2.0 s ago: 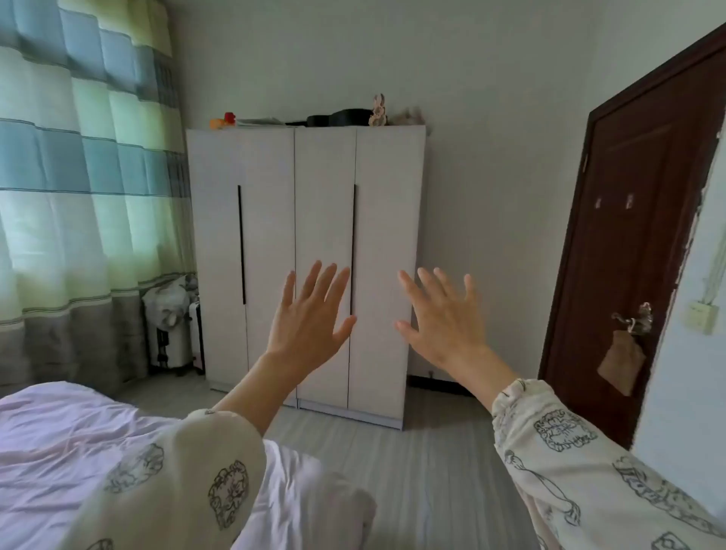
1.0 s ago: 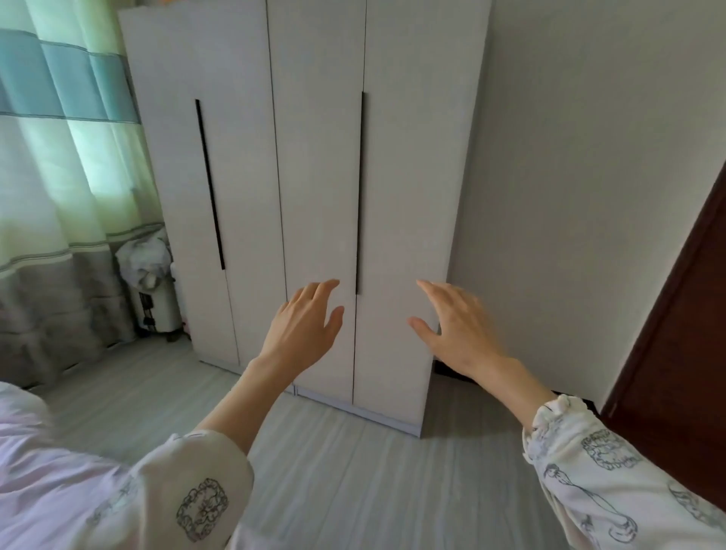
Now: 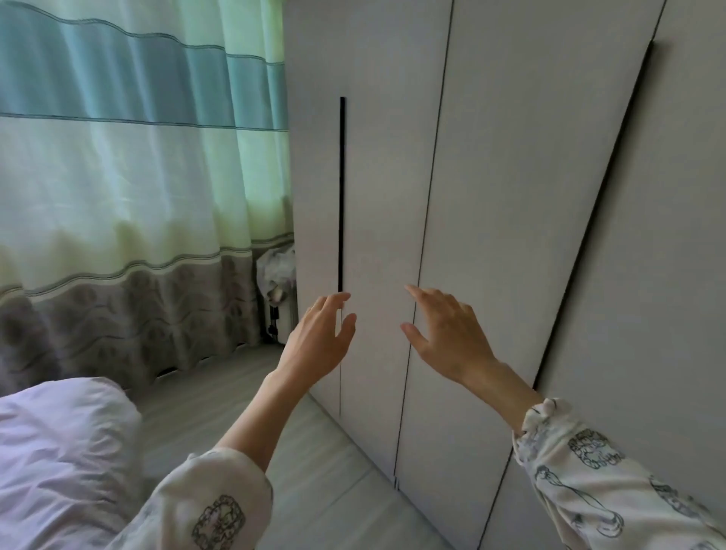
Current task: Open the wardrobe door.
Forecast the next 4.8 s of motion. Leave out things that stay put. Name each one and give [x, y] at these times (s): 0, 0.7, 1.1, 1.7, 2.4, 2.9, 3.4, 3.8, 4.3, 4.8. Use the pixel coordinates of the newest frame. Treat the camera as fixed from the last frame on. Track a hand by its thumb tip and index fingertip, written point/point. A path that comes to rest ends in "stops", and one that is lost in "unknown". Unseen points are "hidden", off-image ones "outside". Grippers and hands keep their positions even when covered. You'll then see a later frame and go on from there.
wardrobe door with long black handle: [316, 204] [316, 204] [316, 204] [331, 194] [320, 197] [300, 200] [289, 201] [288, 203] [281, 191] [281, 191]
left hand: [352, 310]/[345, 289] [310, 228]/[311, 222] [314, 215]/[317, 210] [340, 207]/[343, 196] [303, 210]/[309, 199] [255, 202]/[265, 198] [209, 195]/[218, 192] [199, 195]/[208, 194] [248, 217]/[253, 215] [326, 200]/[332, 195]
right hand: [403, 321]/[408, 282] [342, 221]/[345, 204] [333, 209]/[337, 196] [355, 218]/[353, 195] [327, 205]/[334, 203] [265, 203]/[264, 198] [220, 202]/[227, 196] [212, 193]/[220, 193] [264, 204]/[270, 203] [346, 201]/[352, 187]

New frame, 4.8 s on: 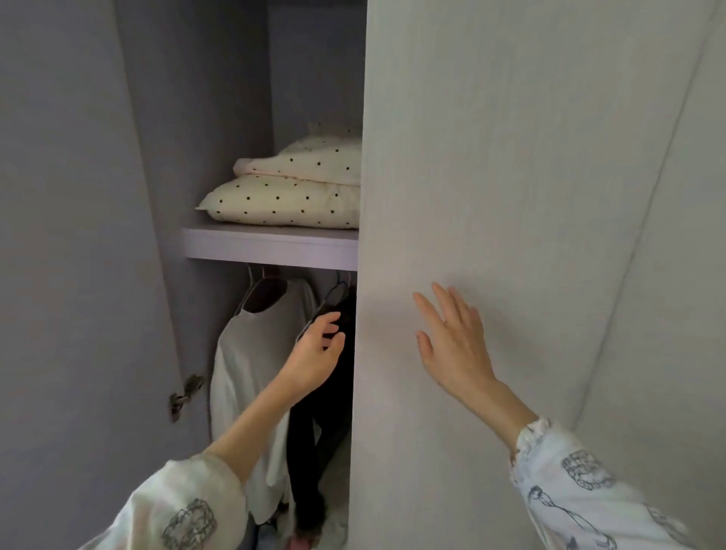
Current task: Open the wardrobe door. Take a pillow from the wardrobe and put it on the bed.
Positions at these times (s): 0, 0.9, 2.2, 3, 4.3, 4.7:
plain wardrobe door without handle: [499, 266] [488, 264] [676, 378] [665, 226] stops
cream polka-dot pillow: [318, 161] [318, 161] [318, 161] [318, 161] [318, 161] [406, 153]
left hand: [342, 332]/[338, 311] [349, 341]/[368, 310] outside outside/[668, 508] [394, 186]/[395, 139] [395, 155]/[392, 131]
right hand: [421, 330]/[418, 293] [427, 356]/[428, 304] outside outside/[721, 536] [409, 187]/[416, 136] [418, 171]/[416, 134]

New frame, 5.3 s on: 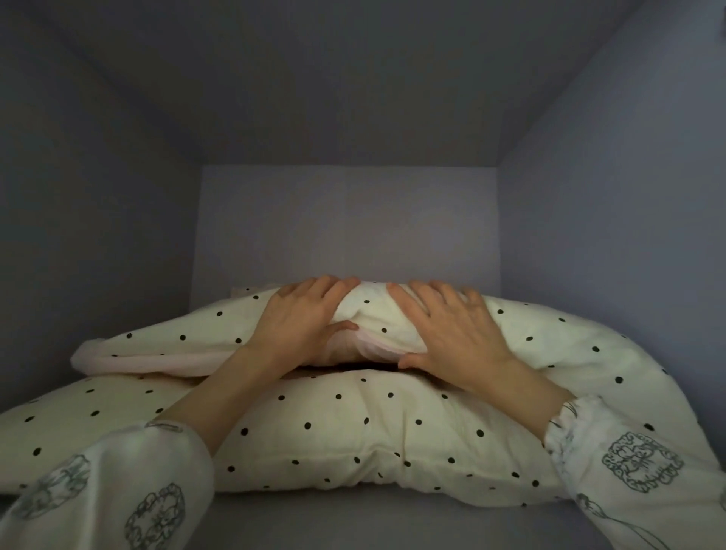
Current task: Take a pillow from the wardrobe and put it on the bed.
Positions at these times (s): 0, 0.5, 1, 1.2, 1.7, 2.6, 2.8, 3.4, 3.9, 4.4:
left hand: [357, 323]/[353, 282] [313, 347]/[344, 298] [228, 300]/[291, 242] [49, 505]/[217, 414] outside [339, 426]/[353, 339] [386, 350]/[384, 286] [264, 474]/[220, 356] outside/[70, 548] [290, 499]/[221, 402]
right hand: [398, 360]/[394, 283] [438, 317]/[406, 309] [476, 308]/[430, 261] [606, 548]/[491, 434] outside outside/[383, 471] [380, 549]/[400, 452] outside/[330, 468] [361, 538]/[389, 409] outside/[484, 487]

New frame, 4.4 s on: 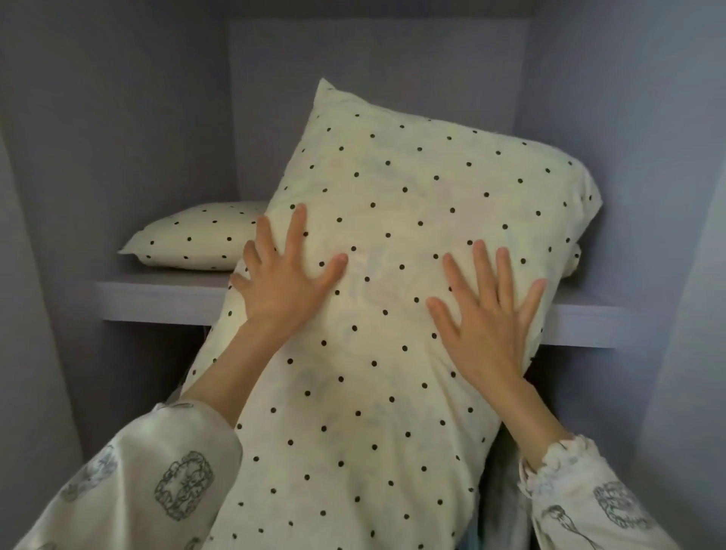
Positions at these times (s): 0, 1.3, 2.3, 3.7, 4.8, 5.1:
cream polka-dot pillow: [383, 329] outside hidden hidden hidden hidden
left hand: [343, 255]/[299, 206] [291, 513]/[215, 430] unknown
right hand: [433, 296]/[450, 253] [502, 519]/[572, 430] unknown

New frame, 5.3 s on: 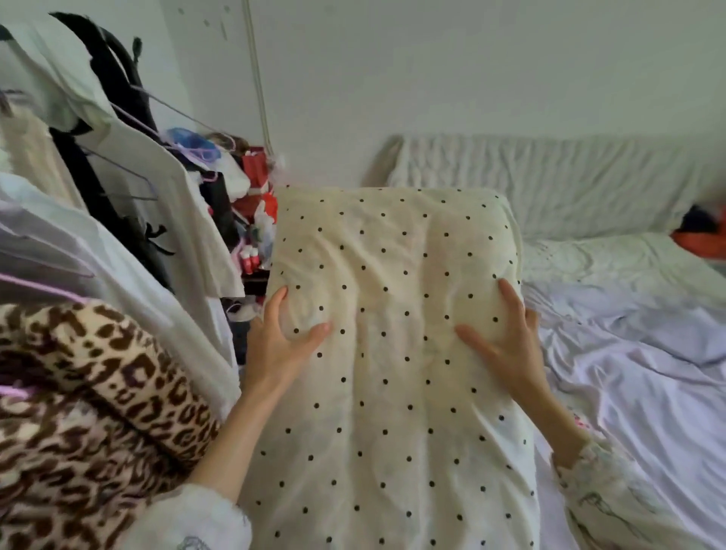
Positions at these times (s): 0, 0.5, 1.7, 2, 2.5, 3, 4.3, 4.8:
cream polka-dot pillow: [394, 372] [399, 247] [436, 196] [451, 212] [455, 235] [453, 250] [463, 239] [463, 239]
left hand: [330, 321]/[282, 282] [364, 207]/[335, 189] [438, 150]/[433, 139] [458, 171]/[457, 162] [470, 206]/[472, 200] [476, 221]/[475, 220] [450, 215]/[449, 210] [440, 226]/[446, 220]
right hand: [457, 324]/[502, 276] [440, 209]/[467, 179] [469, 177]/[493, 176] [482, 198]/[505, 201] [483, 227]/[502, 234] [485, 244]/[503, 255] [456, 237]/[474, 250] [444, 239]/[462, 244]

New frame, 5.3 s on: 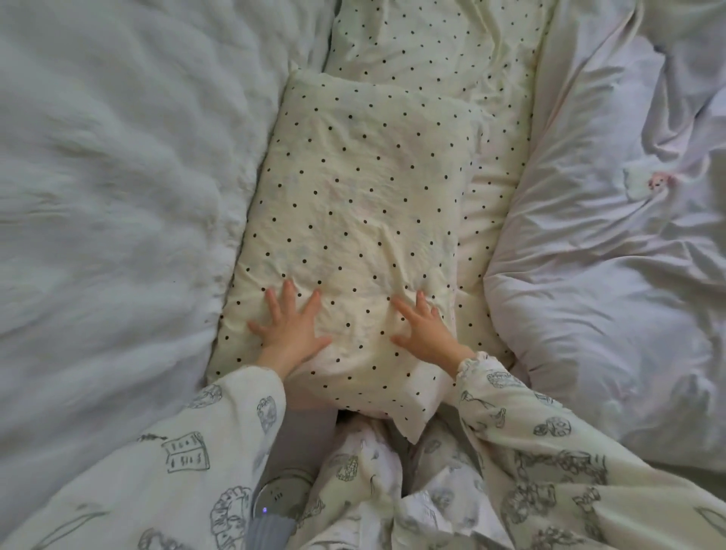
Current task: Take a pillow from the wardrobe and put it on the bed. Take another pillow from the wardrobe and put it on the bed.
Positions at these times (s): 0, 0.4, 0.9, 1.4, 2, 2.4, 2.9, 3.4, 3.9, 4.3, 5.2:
left hand: [332, 334]/[318, 288] [393, 312]/[380, 290] outside outside outside outside outside outside outside outside outside
right hand: [391, 335]/[394, 294] [480, 328]/[497, 296] outside outside outside unknown

